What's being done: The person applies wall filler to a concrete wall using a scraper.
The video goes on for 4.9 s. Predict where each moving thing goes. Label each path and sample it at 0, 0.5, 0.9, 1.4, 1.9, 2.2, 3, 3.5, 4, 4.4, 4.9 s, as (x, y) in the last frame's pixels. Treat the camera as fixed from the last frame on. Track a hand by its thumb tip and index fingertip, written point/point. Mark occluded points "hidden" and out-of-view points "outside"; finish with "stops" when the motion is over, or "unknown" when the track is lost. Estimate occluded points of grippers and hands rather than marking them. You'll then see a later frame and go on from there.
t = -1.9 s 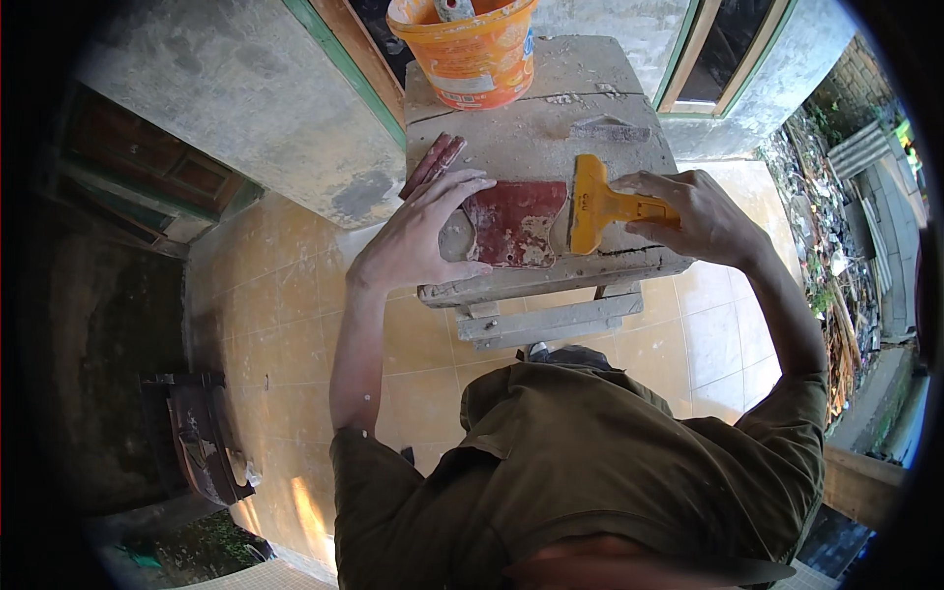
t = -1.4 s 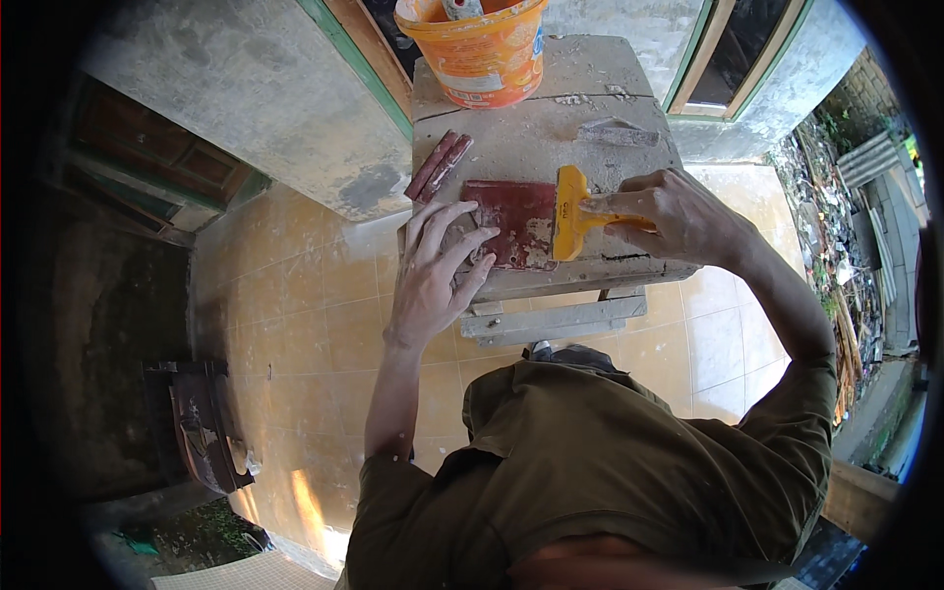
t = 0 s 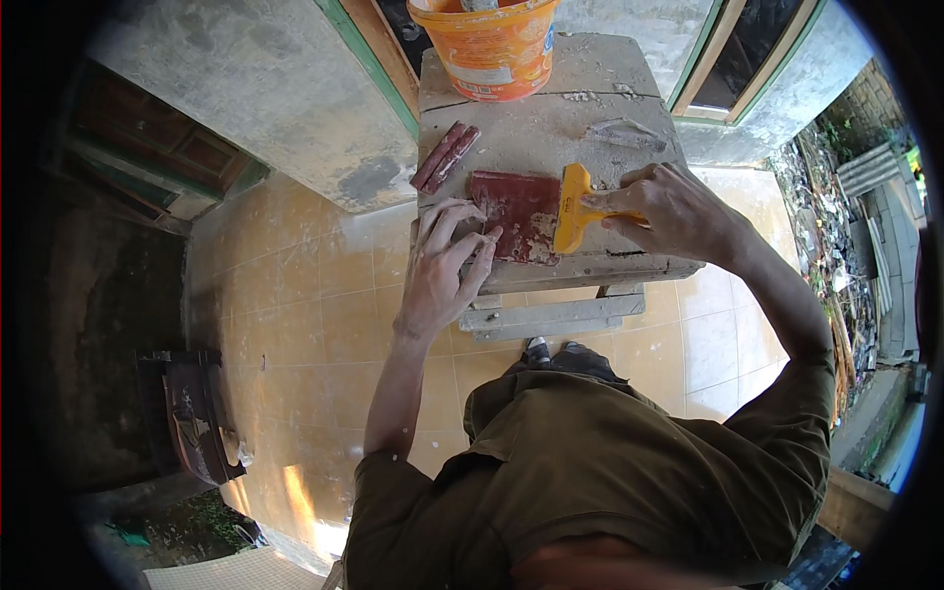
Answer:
yellow scraper: (587, 211) (584, 217) (563, 209) (582, 195) (560, 188) (547, 194) (529, 176) (516, 195) (488, 197) (468, 184) (511, 218)
flat red putty spreader blade: (518, 215) (519, 217) (512, 215) (515, 209) (516, 205) (512, 211) (503, 217) (493, 219) (483, 231) (477, 231) (474, 235)
left hand: (493, 247)/(485, 244) (494, 251)/(488, 244) (487, 250)/(483, 243) (485, 245)/(479, 244) (487, 244)/(479, 242) (487, 253)/(486, 237) (476, 265)/(474, 256) (475, 270)/(466, 268) (464, 282)/(457, 278) (456, 283)/(453, 275) (466, 296)/(470, 270)
right hand: (612, 218)/(606, 208) (608, 224)/(587, 204) (596, 221)/(574, 197) (607, 204)/(596, 184) (589, 191)/(577, 180) (577, 195)/(567, 180) (552, 179)/(555, 175) (545, 203)/(540, 189) (503, 202)/(519, 191) (487, 192)/(496, 188) (543, 215)/(537, 202)

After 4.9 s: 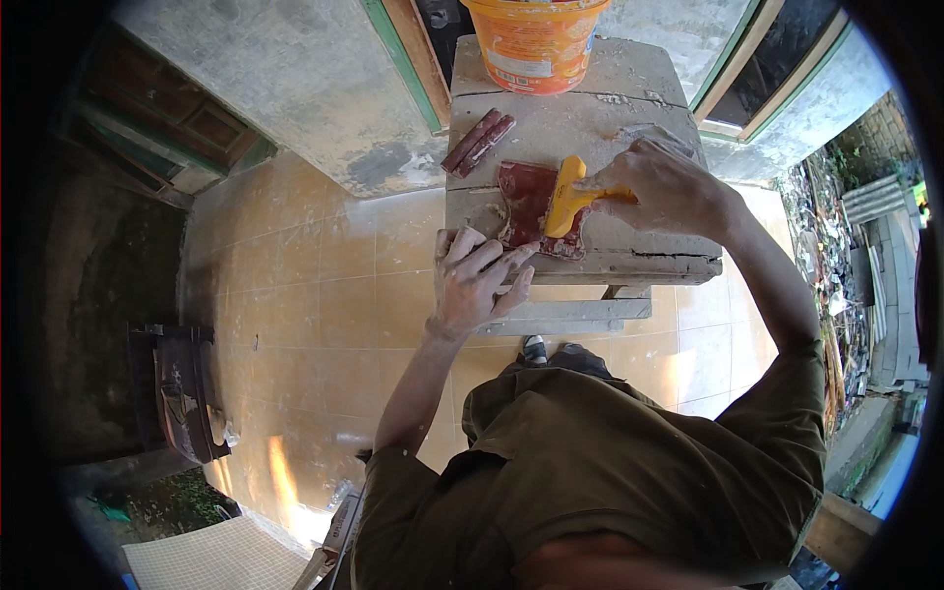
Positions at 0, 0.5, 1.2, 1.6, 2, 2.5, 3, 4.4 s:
yellow scraper: (578, 198) (581, 195) (558, 209) (548, 217) (547, 223) (552, 223) (531, 241) (525, 234)
flat red putty spreader blade: (541, 209) (548, 203) (554, 213) (538, 219) (541, 222) (538, 233) (530, 242) (518, 237)
left hand: (527, 271)/(534, 244) (550, 284)/(551, 246) (550, 290)/(554, 251) (544, 294)/(547, 256) (545, 300)/(543, 258) (542, 314)/(541, 273) (534, 322)/(533, 281) (526, 320)/(523, 276)
right hand: (611, 198)/(604, 185) (601, 200)/(598, 181) (582, 215)/(589, 205) (573, 230)/(556, 209) (567, 236)/(557, 216) (573, 239)/(573, 224) (554, 257)/(541, 235) (546, 244)/(547, 227)

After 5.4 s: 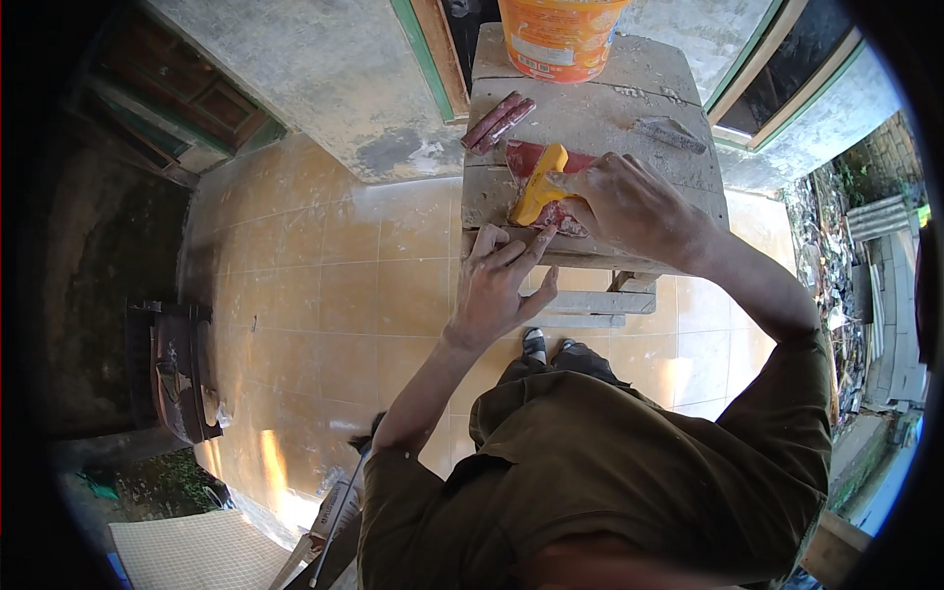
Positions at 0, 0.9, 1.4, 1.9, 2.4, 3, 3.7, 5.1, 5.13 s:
yellow scraper: (550, 187) (640, 141) (636, 133) (621, 160) (631, 168) (701, 174) (734, 201) (752, 195) (750, 195)
flat red putty spreader blade: (549, 192) (572, 177) (574, 178) (572, 181) (571, 183) (598, 196) (648, 205) stops
left hand: (552, 276)/(553, 227) (577, 255)/(577, 215) (578, 256)/(580, 217) (579, 259)/(581, 220) (578, 261)/(581, 221) (591, 265)/(591, 239) (690, 249)/(709, 206) (624, 209)/(631, 192) (626, 211)/(633, 193)
right hand: (570, 207)/(557, 183) (657, 159)/(651, 134) (651, 147)/(644, 120) (650, 168)/(634, 138) (658, 178)/(638, 144) (715, 213)/(719, 181) (746, 235)/(749, 197) (760, 228)/(764, 197) (759, 228)/(762, 197)

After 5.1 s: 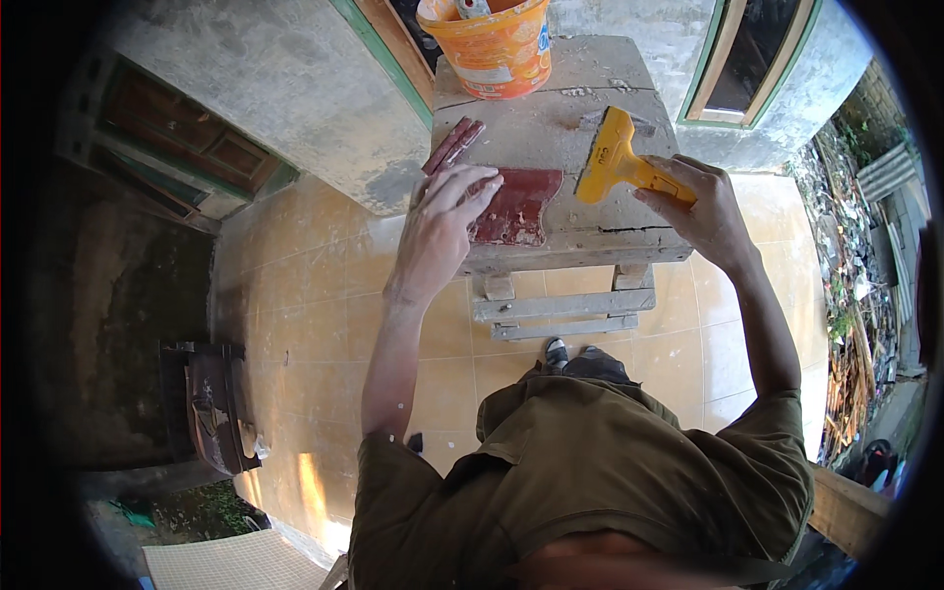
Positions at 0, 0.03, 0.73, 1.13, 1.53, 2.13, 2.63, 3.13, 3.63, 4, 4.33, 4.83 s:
yellow scraper: (625, 165) (625, 165) (638, 160) (631, 156) (552, 186) (517, 182) (488, 182) (524, 176) (511, 196) (491, 202) (475, 204) (507, 176)
flat red putty spreader blade: (510, 205) (510, 205) (486, 184) (507, 202) (500, 206) (480, 196) (478, 200) (491, 203) (487, 198) (484, 200) (480, 201) (485, 189)
left hand: (489, 212)/(491, 197) (490, 214)/(493, 198) (443, 193)/(441, 178) (463, 189)/(458, 190) (466, 234)/(457, 211) (458, 235)/(446, 218) (450, 240)/(443, 221) (470, 251)/(459, 234) (469, 250)/(450, 228) (466, 250)/(441, 229) (464, 253)/(436, 232) (476, 241)/(459, 230)
right hand: (642, 196)/(643, 163) (642, 197)/(643, 164) (655, 194)/(657, 158) (653, 189)/(655, 149) (572, 206)/(559, 174) (541, 182)/(542, 174) (514, 173)/(514, 165) (550, 189)/(545, 179) (541, 196)/(536, 182) (517, 208)/(513, 184) (499, 208)/(497, 195) (520, 177)/(534, 174)

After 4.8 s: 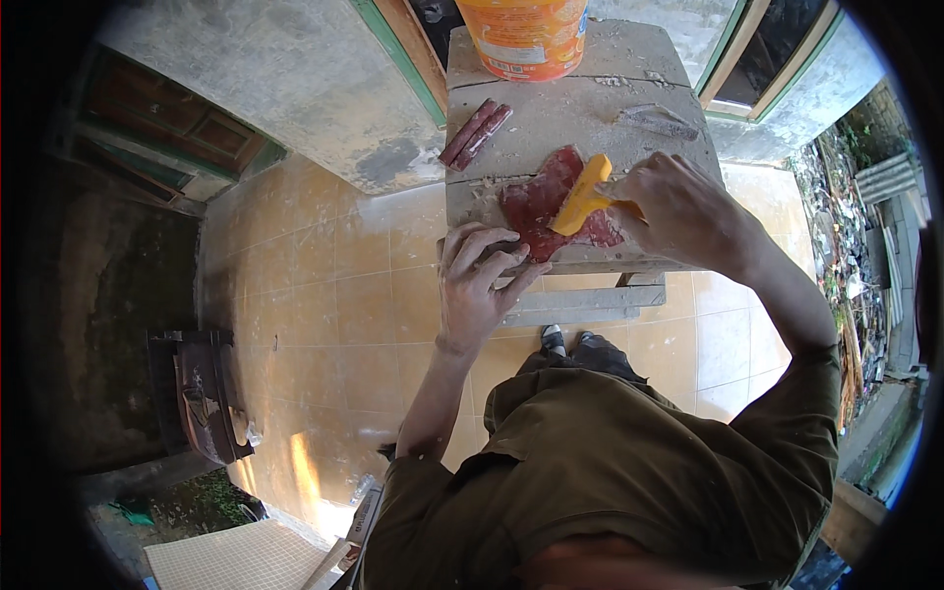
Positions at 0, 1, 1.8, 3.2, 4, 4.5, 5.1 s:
yellow scraper: (592, 198) (539, 165) (574, 138) (592, 192) (566, 219) (555, 221) (659, 209)
flat red putty spreader blade: (556, 206) (546, 216) (549, 211) (560, 206) (558, 217) (555, 220) (581, 230)
left hand: (542, 270)/(522, 258) (525, 275)/(509, 257) (530, 275)/(513, 259) (550, 269)/(544, 246) (528, 283)/(509, 271) (525, 300)/(502, 257) (621, 281)/(614, 218)
right hand: (610, 202)/(623, 199) (567, 171)/(580, 176) (603, 155)/(610, 158) (623, 202)/(610, 164) (598, 231)/(589, 188) (588, 226)/(579, 185) (688, 242)/(690, 195)

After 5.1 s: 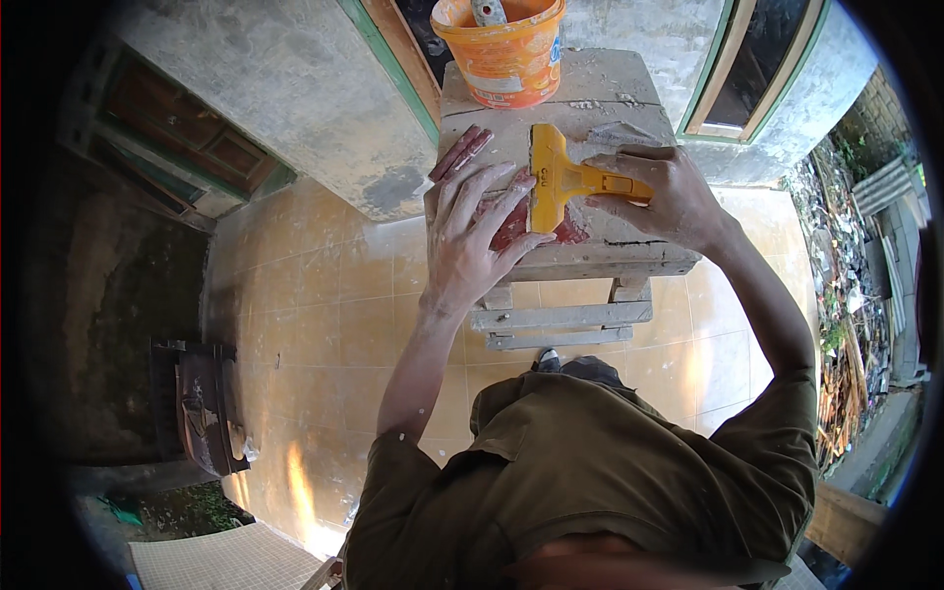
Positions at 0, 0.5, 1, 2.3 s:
yellow scraper: (569, 178) (574, 177) (572, 162) (589, 99)
left hand: (544, 238)/(526, 184) (543, 236)/(525, 198) (542, 220)/(522, 197) (459, 211)/(458, 202)
right hand: (599, 203)/(595, 166) (606, 202)/(601, 163) (596, 191)/(596, 151) (621, 143)/(623, 121)

